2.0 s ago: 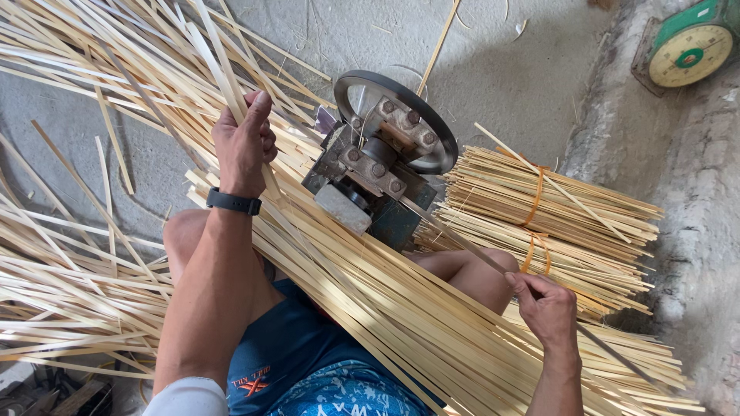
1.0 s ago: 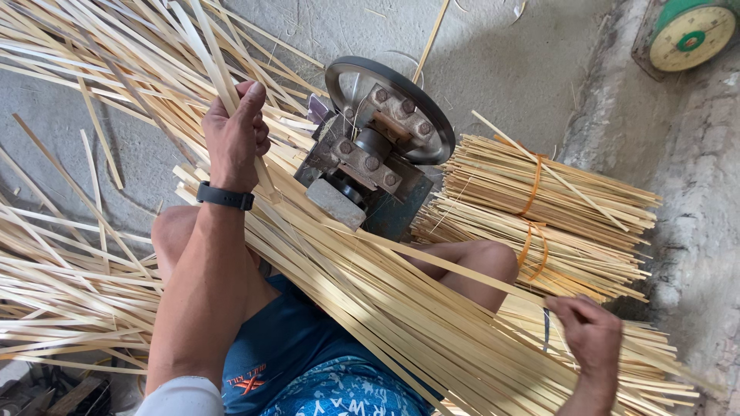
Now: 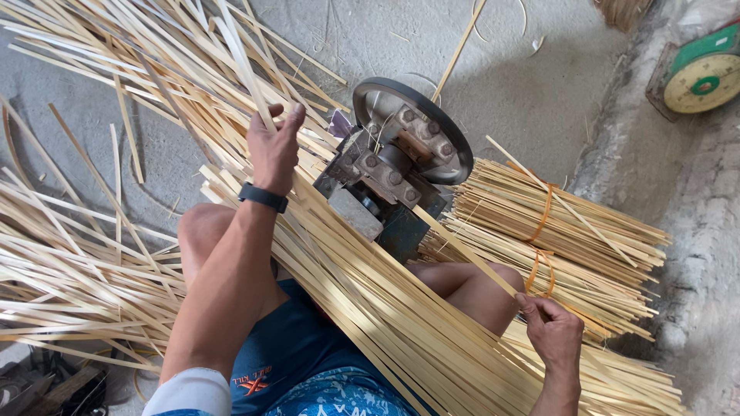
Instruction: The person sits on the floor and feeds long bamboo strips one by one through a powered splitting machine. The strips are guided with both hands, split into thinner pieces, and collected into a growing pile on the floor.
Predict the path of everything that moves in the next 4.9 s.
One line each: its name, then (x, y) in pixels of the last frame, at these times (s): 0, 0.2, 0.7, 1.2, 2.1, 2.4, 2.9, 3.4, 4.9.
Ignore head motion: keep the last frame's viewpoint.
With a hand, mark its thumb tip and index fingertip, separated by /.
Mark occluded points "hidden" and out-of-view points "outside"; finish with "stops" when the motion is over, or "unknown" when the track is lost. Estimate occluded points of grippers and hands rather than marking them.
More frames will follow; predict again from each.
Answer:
bunch of thin split bamboo strips: (250, 83) (257, 93) (253, 88) (201, 62) (220, 61) (217, 69) (229, 78) (231, 67) (49, 291)
long pale bamboo strip: (526, 300) (513, 293) hidden hidden hidden hidden hidden hidden hidden
long pale bamboo strip: hidden hidden hidden (503, 314) (534, 306) (510, 294) hidden hidden hidden
long pale bamboo strip: hidden hidden hidden hidden hidden hidden (501, 336) (531, 328) hidden
left hand: (298, 106)/(284, 111) (304, 117)/(299, 122) (295, 113)/(287, 113) (218, 78)/(232, 59) (258, 75)/(264, 80) (257, 77)/(261, 83) (266, 84)/(270, 88) (263, 88)/(278, 80) (124, 325)/(113, 349)
right hand: (519, 297)/(524, 296) (509, 295)/(514, 297) (439, 302)/(443, 298) (527, 321)/(531, 312) (522, 298)/(527, 296) (509, 291)/(515, 296) (440, 299)/(441, 292) (536, 332)/(539, 327) (447, 283)/(452, 278)

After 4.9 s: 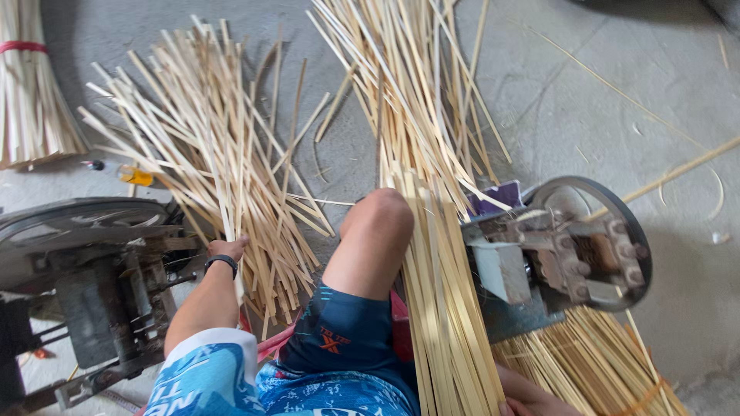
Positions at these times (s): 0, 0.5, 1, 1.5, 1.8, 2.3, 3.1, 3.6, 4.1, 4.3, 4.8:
long pale bamboo strip: hidden outside outside outside outside outside (544, 224) (510, 97) (508, 85) hidden hidden
long flexible bamboo strip: hidden hidden hidden hidden hidden hidden hidden (505, 415) outside outside outside
left hand: (251, 230)/(230, 241) (343, 139)/(327, 118) (504, 161)/(503, 143) (491, 167)/(488, 158) (493, 171)/(490, 162) (497, 168)/(477, 157) (509, 182)/(509, 178) (494, 141)/(507, 131) (485, 133)/(486, 124) (491, 142)/(473, 113) (555, 345)/(584, 321)
right hand: (509, 396)/(516, 396) outside outside outside outside outside (502, 406)/(505, 405) (498, 407)/(502, 404) outside outside outside

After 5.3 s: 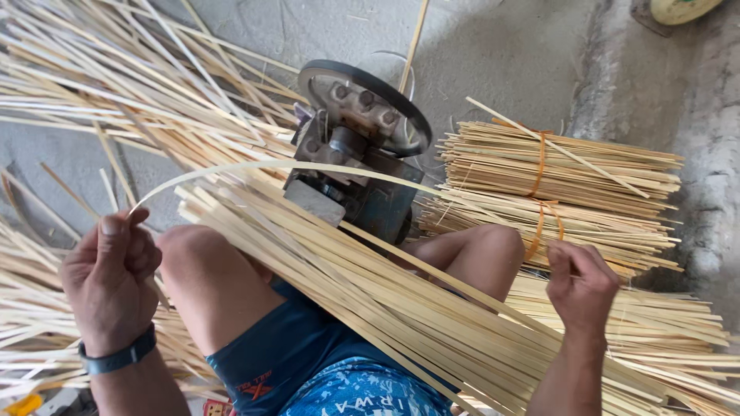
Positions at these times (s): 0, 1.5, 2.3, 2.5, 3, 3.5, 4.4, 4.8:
long flexible bamboo strip: (303, 165) outside hidden hidden hidden hidden hidden hidden
long pale bamboo strip: hidden (416, 250) (532, 251) (516, 254) (431, 211) (202, 97) hidden hidden
long pale bamboo strip: hidden hidden (485, 294) (485, 294) (485, 294) (502, 274) (550, 269) (544, 263)
left hand: (108, 218)/(141, 219) (35, 254)/(44, 242) (105, 237)/(58, 243) (146, 154)/(110, 137) (260, 123)/(267, 125) (256, 117)/(250, 114) (230, 106)/(207, 104) (235, 107)/(215, 105)
right hand: (551, 247)/(553, 244) (439, 258)/(439, 249) (522, 250)/(533, 244) (472, 235)/(482, 226) (484, 245)/(495, 248) (472, 266)/(479, 264) (569, 273)/(575, 277) (543, 261)/(546, 267)

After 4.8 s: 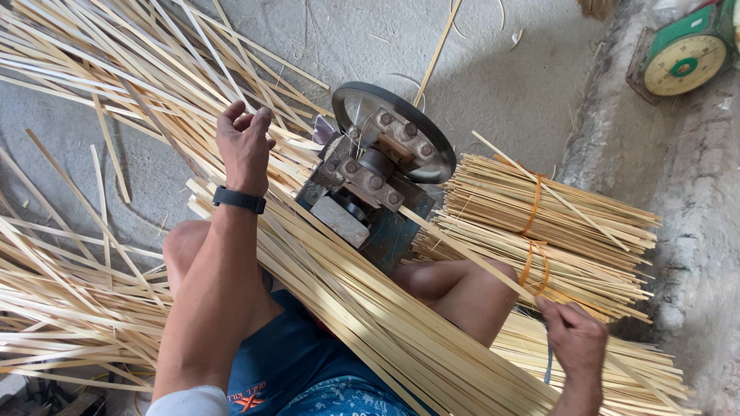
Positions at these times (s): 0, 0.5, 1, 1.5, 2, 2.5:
long pale bamboo strip: (543, 305) (500, 285) hidden hidden hidden hidden
long pale bamboo strip: hidden hidden (427, 315) (493, 311) (551, 309) (524, 293)
left hand: (266, 111)/(243, 104) (257, 107)/(236, 103) (260, 109)/(236, 102) (257, 108)/(234, 101) (266, 105)/(258, 100) (260, 99)/(281, 102)
right hand: (541, 302)/(542, 308) (513, 293)/(517, 289) (415, 315)/(418, 300) (494, 318)/(502, 309) (535, 302)/(547, 307) (502, 278)/(511, 279)

